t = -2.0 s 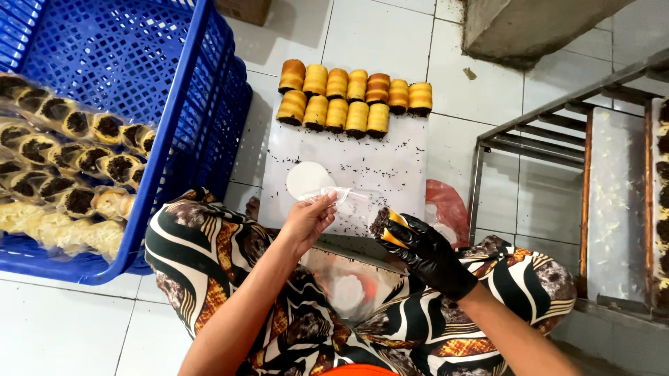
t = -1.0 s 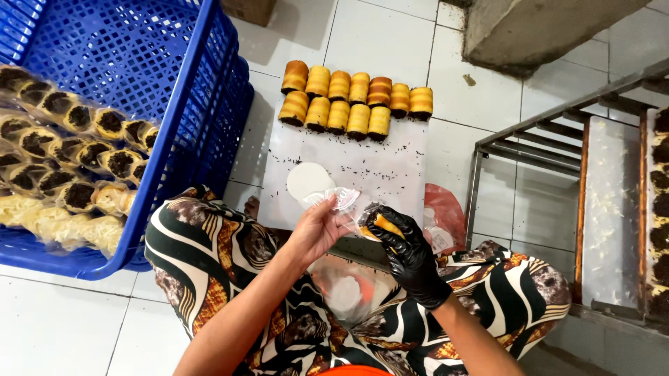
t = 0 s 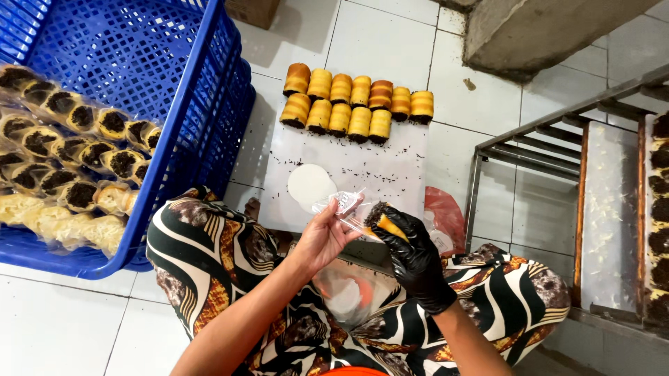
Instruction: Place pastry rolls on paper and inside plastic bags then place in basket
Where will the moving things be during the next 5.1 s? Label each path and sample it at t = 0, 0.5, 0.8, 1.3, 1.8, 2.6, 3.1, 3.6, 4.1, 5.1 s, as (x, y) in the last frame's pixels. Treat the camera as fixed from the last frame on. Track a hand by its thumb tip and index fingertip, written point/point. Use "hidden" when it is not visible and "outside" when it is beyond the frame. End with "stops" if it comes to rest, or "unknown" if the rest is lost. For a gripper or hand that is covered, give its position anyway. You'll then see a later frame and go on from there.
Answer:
chocolate-tipped pastry roll: (386, 222) (374, 222) (373, 223) (346, 222) (338, 214) (235, 129) (179, 101) (175, 100) (170, 99) (170, 99)
clear plastic bag: (349, 210) (347, 209) (347, 209) (329, 208) (333, 208) (234, 129) (179, 101) (174, 100) (168, 99) (168, 99)
round white paper liner: hidden hidden hidden hidden hidden hidden hidden hidden (320, 185) (368, 183)
left hand: (334, 200)/(348, 201) (334, 201)/(346, 202) (346, 209)/(353, 207) (339, 202)/(345, 203) (334, 200)/(343, 202) (223, 151)/(213, 112) (188, 106)/(178, 95) (172, 116)/(181, 111) (337, 287)/(336, 262) (339, 267)/(339, 274)
right hand: (390, 240)/(372, 228) (380, 240)/(370, 221) (377, 244)/(364, 223) (356, 240)/(351, 218) (347, 226)/(342, 210) (319, 194)/(312, 167) unknown

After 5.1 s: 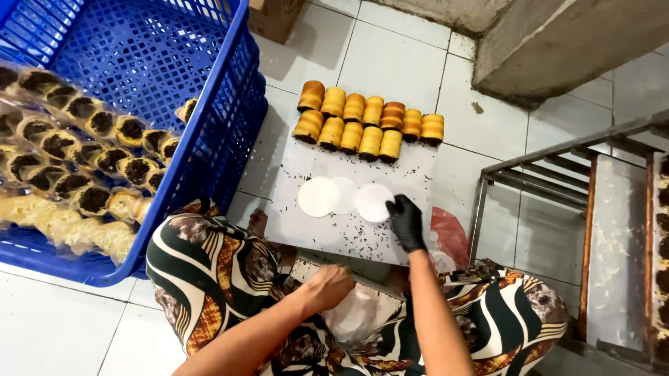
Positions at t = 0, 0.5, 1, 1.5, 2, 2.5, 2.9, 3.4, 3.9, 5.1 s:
chocolate-tipped pastry roll: (390, 145) (390, 145) (399, 157) (384, 210) (381, 207) (375, 209) (362, 211) (360, 220) (372, 237) (371, 232)
clear plastic bag: hidden hidden (366, 255) (359, 247) (339, 216) (343, 213) (346, 211) (340, 218) (338, 214) (343, 223)
left hand: (340, 284)/(340, 291) (352, 295)/(342, 295) (358, 273)/(355, 273) (361, 255)/(362, 251) (354, 225)/(347, 216) (355, 212)/(348, 214) (349, 210)/(349, 209) (344, 210)/(341, 210) (331, 196)/(328, 204) (341, 213)/(340, 220)
right hand: (388, 202)/(389, 199) (400, 168)/(407, 169) (391, 161)/(399, 162) (376, 214)/(402, 198) (368, 209)/(397, 199) (365, 211)/(381, 192) (353, 225)/(367, 199) (351, 245)/(364, 208) (374, 248)/(370, 240) (371, 247)/(377, 230)

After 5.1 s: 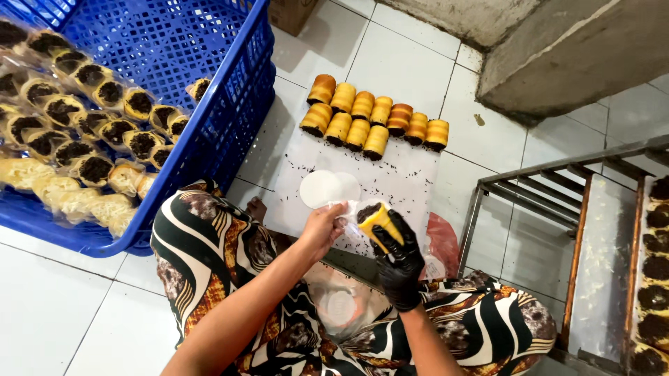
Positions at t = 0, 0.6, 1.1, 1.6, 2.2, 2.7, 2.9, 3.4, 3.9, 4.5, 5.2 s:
chocolate-tipped pastry roll: (378, 225) (391, 232) (381, 230) (383, 226) (373, 227) (372, 225) (376, 224) (358, 222) (350, 200) (243, 101) (169, 92)
clear plastic bag: (349, 215) (358, 212) (352, 211) (356, 209) (352, 207) (349, 206) (353, 206) (344, 205) (346, 195) (234, 99) (162, 90)
left hand: (348, 205)/(346, 211) (342, 199)/(343, 207) (345, 200)/(346, 210) (344, 200)/(346, 213) (343, 196)/(349, 210) (347, 195)/(356, 205) (347, 198)/(355, 205) (355, 203)/(365, 200) (352, 201)/(362, 198) (282, 172)/(305, 168) (335, 188)/(335, 178)
right hand: (377, 240)/(385, 223) (397, 249)/(390, 242) (383, 245)/(382, 233) (383, 238)/(383, 229) (377, 243)/(372, 234) (375, 240)/(369, 229) (376, 239)/(372, 227) (369, 246)/(366, 224) (357, 223)/(361, 205) (253, 118)/(247, 89) (180, 85)/(160, 83)

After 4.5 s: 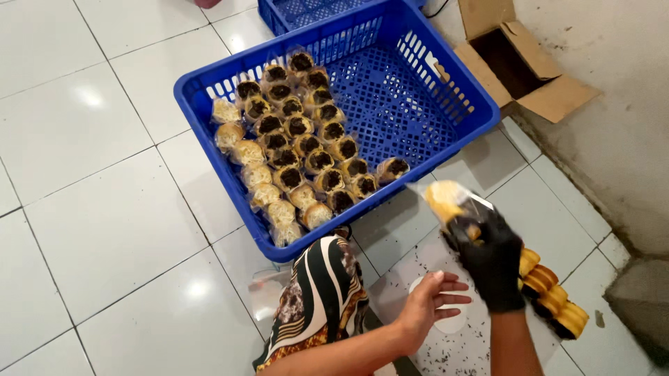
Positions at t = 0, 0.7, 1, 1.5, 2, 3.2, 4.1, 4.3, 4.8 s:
chocolate-tipped pastry roll: (450, 203) (371, 147) (369, 148) (382, 153) stops
clear plastic bag: (445, 198) (368, 144) (368, 145) (384, 150) stops
chocolate-tipped pastry roll: (503, 281) (503, 281) (503, 281) (503, 281) (503, 281) (495, 343) (481, 350) (480, 351) (503, 358)
clear plastic bag: hidden hidden hidden hidden hidden outside outside outside (499, 372)
round white paper liner: (458, 307) (458, 307) (458, 307) (458, 307) (456, 312) (484, 353) (484, 353) (483, 352) hidden
left hand: (443, 275)/(458, 282) (461, 308)/(465, 299) (460, 315)/(466, 306) (437, 375)/(440, 362) outside outside outside outside (491, 370)/(492, 369)
right hand: (453, 222)/(466, 200) (386, 150)/(371, 140) (387, 153)/(371, 141) (452, 239)/(457, 224) (455, 315)/(470, 316) (489, 339)/(500, 337) (472, 343)/(501, 350) (472, 349)/(504, 352) (504, 363)/(530, 354)

